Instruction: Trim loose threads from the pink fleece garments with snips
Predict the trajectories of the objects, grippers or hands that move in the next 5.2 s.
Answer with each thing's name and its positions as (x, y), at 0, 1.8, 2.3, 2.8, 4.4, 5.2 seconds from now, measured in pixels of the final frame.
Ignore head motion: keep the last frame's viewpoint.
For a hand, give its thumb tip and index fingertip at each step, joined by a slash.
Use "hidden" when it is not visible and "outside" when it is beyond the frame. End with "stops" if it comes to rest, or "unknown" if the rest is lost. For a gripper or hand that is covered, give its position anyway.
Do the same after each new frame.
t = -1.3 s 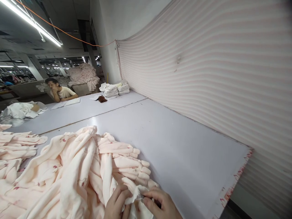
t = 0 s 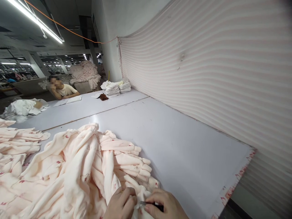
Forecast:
black thread snips: (151, 206) hidden hidden (148, 201) (141, 186) (144, 187)
pink fleece garment: (138, 203) (136, 200) (135, 202) (134, 201) (127, 197) (128, 209)
left hand: (135, 202)/(136, 204) (124, 199)/(129, 205) (124, 199)/(128, 208) (130, 196)/(131, 196) (130, 186)/(131, 190) (126, 198)/(127, 185)

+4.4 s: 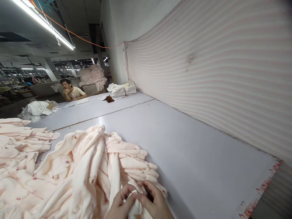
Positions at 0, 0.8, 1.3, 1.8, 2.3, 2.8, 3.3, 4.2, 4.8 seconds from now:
black thread snips: (148, 193) (152, 195) (154, 196) (153, 199) (152, 202) (152, 205) (153, 206) (147, 188) (144, 194)
pink fleece garment: (134, 204) (135, 216) hidden hidden hidden hidden hidden hidden hidden
pink fleece garment: hidden hidden (136, 195) (137, 199) (139, 200) (138, 202) (139, 204) (135, 199) (133, 202)
left hand: (138, 192)/(138, 196) (133, 205)/(134, 191) (129, 183)/(128, 186) (132, 205)/(134, 198) (132, 198)/(134, 200) (131, 202)/(137, 202) (132, 204)/(141, 204) (136, 192)/(137, 188) (133, 189)/(133, 193)

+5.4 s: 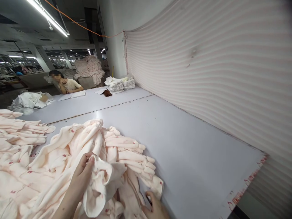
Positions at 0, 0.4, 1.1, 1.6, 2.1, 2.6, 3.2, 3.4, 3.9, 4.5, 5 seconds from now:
black thread snips: (149, 200) (163, 182) (150, 191) (154, 193) (152, 197) (151, 200) (147, 192) (146, 187) (143, 187) (144, 191) (149, 188)
pink fleece garment: (136, 201) (146, 192) (134, 191) (132, 192) (133, 193) (135, 198) (134, 197) (134, 196) (130, 195) (131, 195) (109, 179)
right hand: (145, 202)/(145, 196) (155, 179)/(157, 187) (145, 191)/(143, 190) (143, 192)/(143, 189) (142, 190)/(143, 199) (145, 202)/(141, 200) (144, 194)/(142, 192) (141, 185)/(140, 184) (136, 185)/(137, 191) (137, 190)/(135, 194) (143, 190)/(142, 187)

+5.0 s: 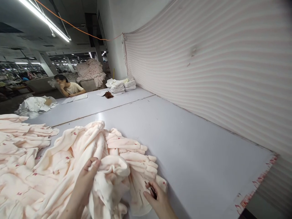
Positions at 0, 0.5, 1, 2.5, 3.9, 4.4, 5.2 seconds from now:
black thread snips: (152, 190) (162, 182) (156, 172) (151, 172) (159, 171) (157, 169) (163, 158)
pink fleece garment: (139, 196) (149, 186) (144, 180) (140, 177) hidden hidden hidden
pink fleece garment: hidden hidden hidden hidden (146, 166) (150, 172) (148, 166)
right hand: (145, 193)/(145, 189) (158, 181)/(156, 182) (151, 170)/(149, 171) (145, 169)/(144, 169) (152, 169)/(150, 170) (155, 170)/(153, 165) (158, 155)/(157, 162)

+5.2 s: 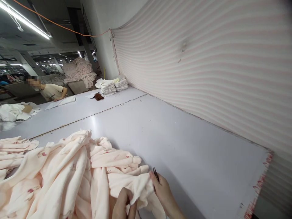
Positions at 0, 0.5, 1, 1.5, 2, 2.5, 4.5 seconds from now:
black thread snips: (156, 175) (147, 199) (148, 200) (145, 200) (145, 192) (144, 192) (169, 197)
pink fleece garment: (138, 189) (134, 189) (133, 190) (134, 191) (133, 200) (134, 204) (110, 197)
left hand: (133, 197)/(131, 204) (131, 198)/(129, 204) (130, 198)/(129, 205) (130, 197)/(128, 202) (130, 194)/(131, 194) (132, 200)/(133, 190) (113, 179)/(112, 177)
right hand: (150, 172)/(150, 181) (144, 200)/(139, 196) (143, 200)/(138, 198) (140, 202)/(137, 196) (138, 190)/(136, 190) (138, 187)/(138, 197) (163, 199)/(163, 196)

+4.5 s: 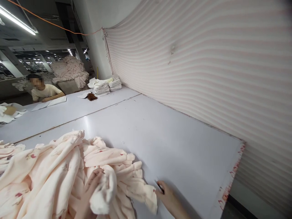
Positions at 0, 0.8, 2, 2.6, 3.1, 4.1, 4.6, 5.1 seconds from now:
black thread snips: (160, 187) (154, 177) (148, 201) (143, 200) (140, 195) (142, 196) (140, 194) (144, 174)
pink fleece garment: (145, 193) (138, 192) (135, 193) (135, 194) (129, 200) (128, 203) (129, 203) (108, 199)
left hand: (106, 174)/(106, 173) (125, 194)/(128, 187) (128, 199)/(131, 203) (127, 201)/(131, 206) (129, 191)/(127, 196) (128, 192)/(128, 198) (131, 193)/(130, 199) (100, 184)/(102, 190)
right hand: (155, 189)/(155, 187) (149, 175)/(149, 180) (143, 210)/(141, 202) (143, 201)/(136, 199) (135, 198)/(133, 193) (136, 197)/(133, 196) (132, 197)/(131, 201) (141, 176)/(141, 176)

